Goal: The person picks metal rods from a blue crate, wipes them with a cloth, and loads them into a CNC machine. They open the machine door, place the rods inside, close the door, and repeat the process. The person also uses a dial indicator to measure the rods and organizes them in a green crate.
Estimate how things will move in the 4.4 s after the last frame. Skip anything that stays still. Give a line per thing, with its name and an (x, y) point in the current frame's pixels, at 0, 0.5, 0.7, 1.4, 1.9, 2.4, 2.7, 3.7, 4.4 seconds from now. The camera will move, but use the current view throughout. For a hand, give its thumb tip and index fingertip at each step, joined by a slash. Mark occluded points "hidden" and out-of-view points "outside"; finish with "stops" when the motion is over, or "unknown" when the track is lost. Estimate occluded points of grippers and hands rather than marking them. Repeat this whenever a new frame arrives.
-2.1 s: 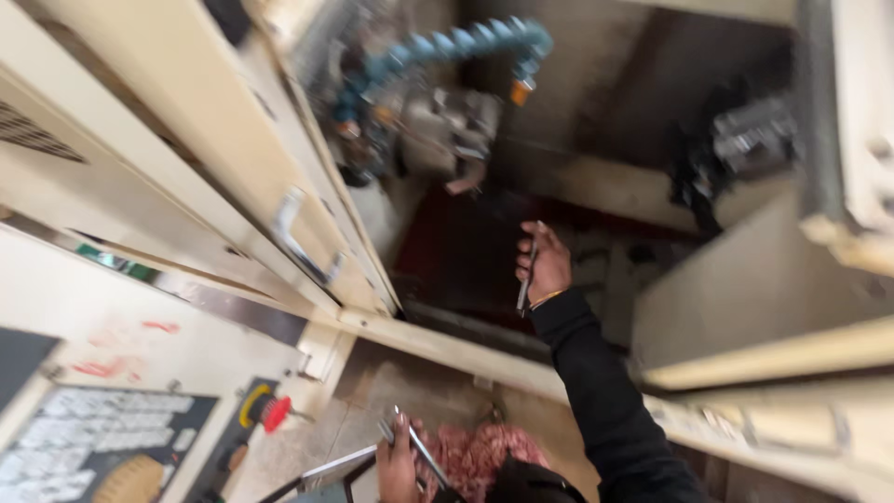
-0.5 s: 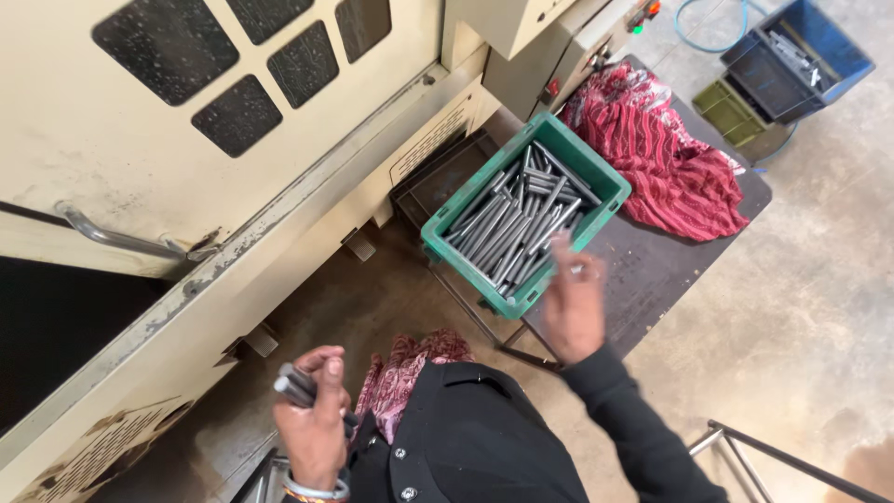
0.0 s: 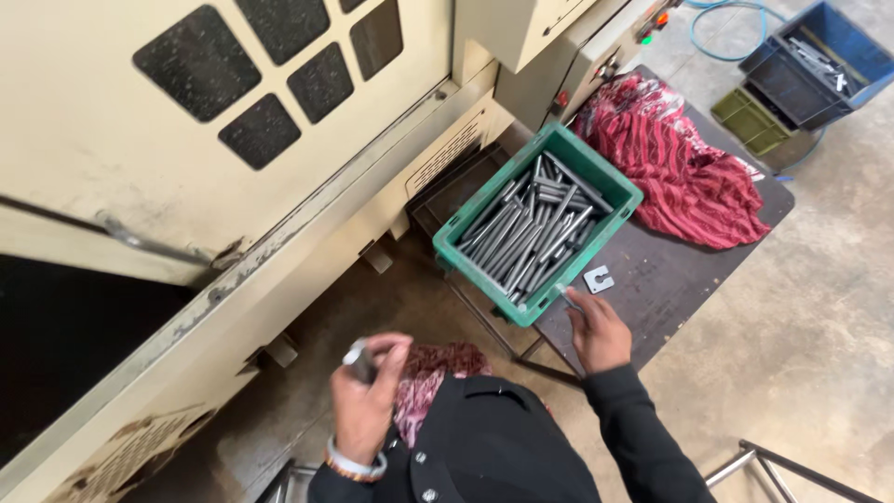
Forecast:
machined steel rod: (568, 298) (487, 347) (478, 355) (471, 345) (459, 349) (569, 291) hidden hidden hidden
plain steel rod: (363, 359) (435, 371) (424, 386) (414, 357) (402, 344) (335, 389) (309, 390) (495, 316) (384, 308)
plain steel rod: (355, 367) (427, 389) (415, 407) (401, 375) (392, 362) (324, 399) (300, 402) (349, 379) (181, 432)
left hand: (402, 348)/(404, 341) (480, 358)/(471, 333) (474, 369)/(461, 344) (448, 355)/(466, 328) (437, 339)/(447, 338) (321, 352)/(333, 332) (285, 367)/(292, 343) (346, 353)/(361, 326) (149, 416)/(163, 391)
right hand: (566, 307)/(567, 287) (482, 338)/(477, 326) (465, 355)/(468, 337) (469, 334)/(466, 320) (457, 340)/(451, 329) (591, 317)/(576, 284) (593, 298)/(576, 286) (498, 303)/(487, 309) (376, 329)/(363, 323)

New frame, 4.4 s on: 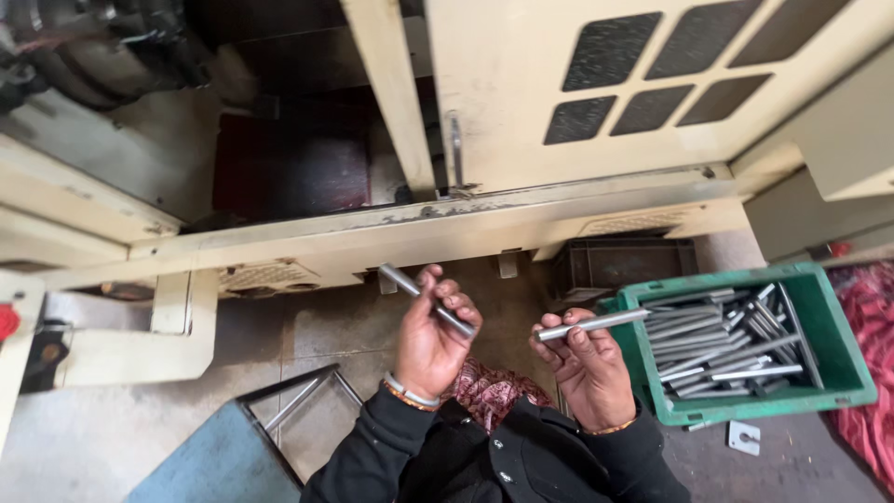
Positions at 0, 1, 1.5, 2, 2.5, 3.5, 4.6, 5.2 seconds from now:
plain steel rod: (592, 324) (570, 300) (523, 184) (441, 120) (460, 129) (533, 121) (237, 26) outside
plain steel rod: (427, 300) (430, 295) (281, 357) (174, 354) (184, 347) (238, 227) (243, 212) (247, 218)
cream sliding door with windows: (615, 91) (615, 91) (615, 91) (500, 40) (520, 66) (595, 62) hidden hidden
left hand: (421, 277)/(435, 268) (440, 283)/(452, 283) (287, 339)/(323, 333) (178, 333)/(218, 321) (203, 321)/(242, 317) (241, 220)/(248, 213) (248, 212)/(241, 205) (250, 219)/(244, 210)
right hand: (575, 334)/(567, 322) (567, 297)/(545, 289) (519, 179)/(523, 161) (425, 111)/(446, 100) (448, 105)/(472, 112) (527, 100)/(546, 110) (243, 5)/(268, 7) (158, 17)/outside

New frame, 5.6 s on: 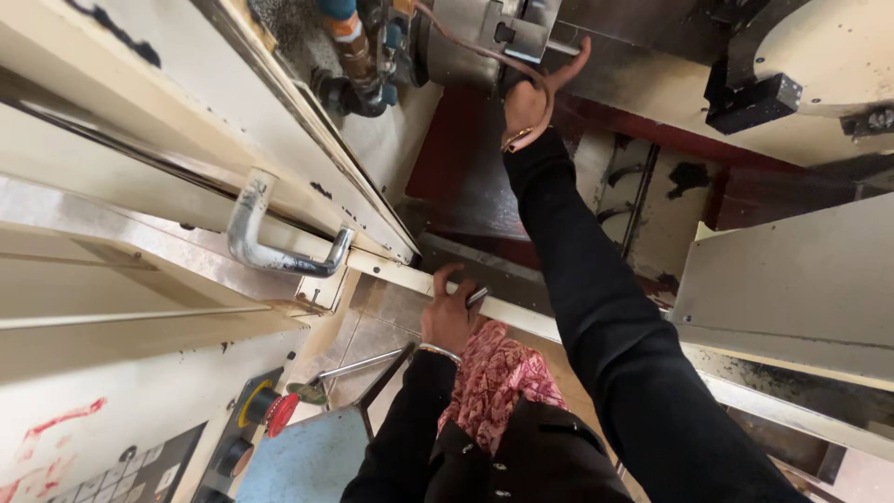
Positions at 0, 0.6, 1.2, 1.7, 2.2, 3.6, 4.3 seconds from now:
plain steel rod: (555, 46) (571, 57) hidden hidden hidden hidden hidden
plain steel rod: (475, 296) (475, 302) outside outside hidden hidden hidden
machined steel rod: hidden hidden hidden hidden outside (590, 369) (601, 378)
left hand: (481, 300)/(474, 287) (477, 300)/(474, 289) outside outside outside (599, 371)/(588, 357) (610, 379)/(600, 364)
right hand: (518, 50)/outside (528, 108)/(617, 47) outside outside outside outside outside

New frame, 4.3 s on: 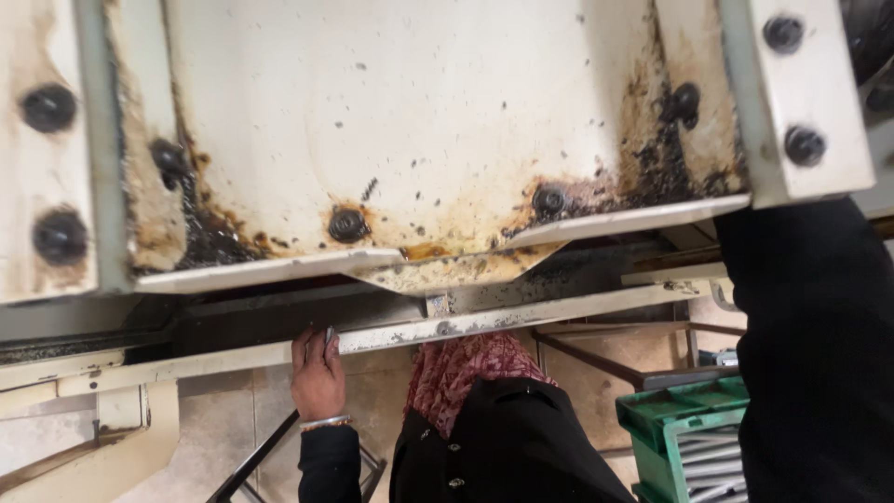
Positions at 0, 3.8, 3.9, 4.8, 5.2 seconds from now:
machined steel rod: hidden hidden hidden (736, 487) outside
machined steel rod: (328, 342) (313, 397) (331, 436) outside outside
left hand: (333, 340)/(326, 331) (263, 431)/(264, 409) (277, 445)/(281, 422) outside outside
right hand: (632, 43)/(643, 3) outside outside (736, 500)/(719, 498) outside

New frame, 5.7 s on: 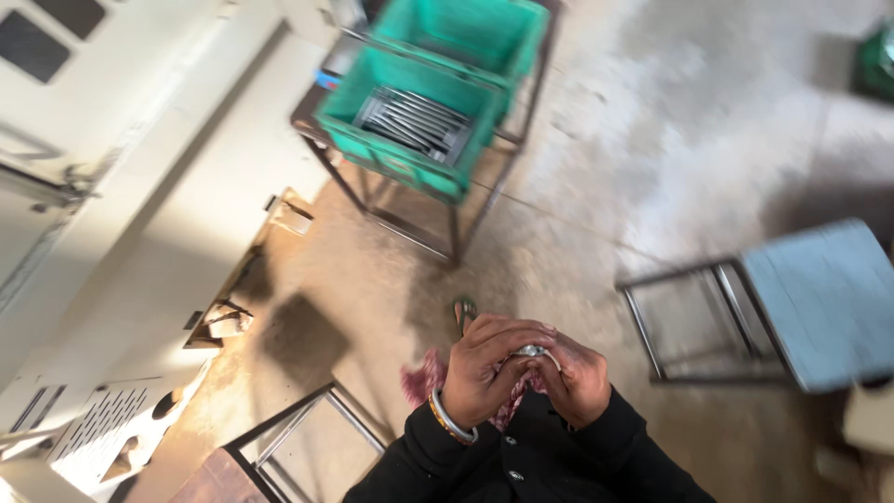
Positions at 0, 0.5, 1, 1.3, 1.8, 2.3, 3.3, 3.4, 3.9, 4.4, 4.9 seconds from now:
machined steel rod: (539, 352) (394, 240) (92, 207) outside (21, 112) (34, 108) hidden hidden outside outside outside
machined steel rod: (527, 351) (318, 290) (132, 235) (57, 234) (2, 179) outside outside outside outside hidden hidden
white sliding door with windows and warning labels: (56, 84) (56, 84) (56, 84) (56, 84) (56, 84) outside outside outside stops
white sliding door with windows: hidden (35, 7) (35, 7) (35, 7) (35, 7) outside (229, 15) hidden hidden hidden hidden
left hand: (540, 360)/(544, 337) (350, 286)/(353, 286) (142, 222)/(120, 207) (60, 230)/(46, 212) (6, 153)/outside outside outside outside outside outside (3, 355)/outside
right hand: (536, 352)/(529, 333) (428, 247)/(433, 245) (171, 226)/(153, 225) (82, 234)/(70, 230) (83, 108)/(70, 112) (67, 134)/(85, 145) (232, 61)/(242, 68) (198, 145)/(207, 147) (21, 252)/(22, 257) outside outside

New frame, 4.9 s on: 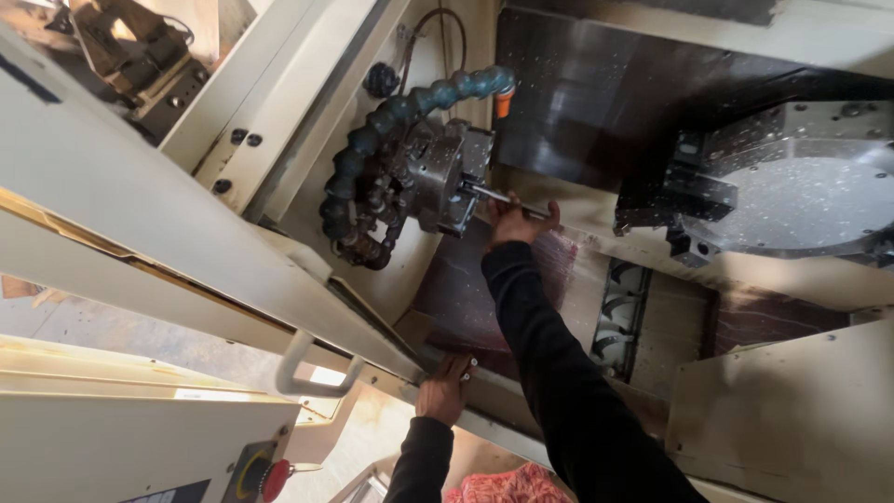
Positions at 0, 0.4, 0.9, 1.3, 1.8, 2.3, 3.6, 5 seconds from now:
machined steel rod: (506, 200) (487, 192) (487, 191) (487, 189) (478, 196) (478, 196) hidden hidden
machined steel rod: hidden hidden hidden hidden (503, 397) outside outside outside
machined steel rod: (469, 367) (463, 363) (463, 366) (464, 366) (481, 419) outside outside hidden
left hand: (468, 374)/(468, 356) (465, 380)/(468, 353) (466, 380)/(471, 356) (464, 380)/(470, 356) (477, 385)/(497, 386) outside outside outside/(644, 493)
right hand: (556, 204)/(535, 193) (484, 181)/(527, 181) (486, 182)/(526, 186) (485, 185)/(526, 183) (522, 428)/(523, 424) outside outside outside

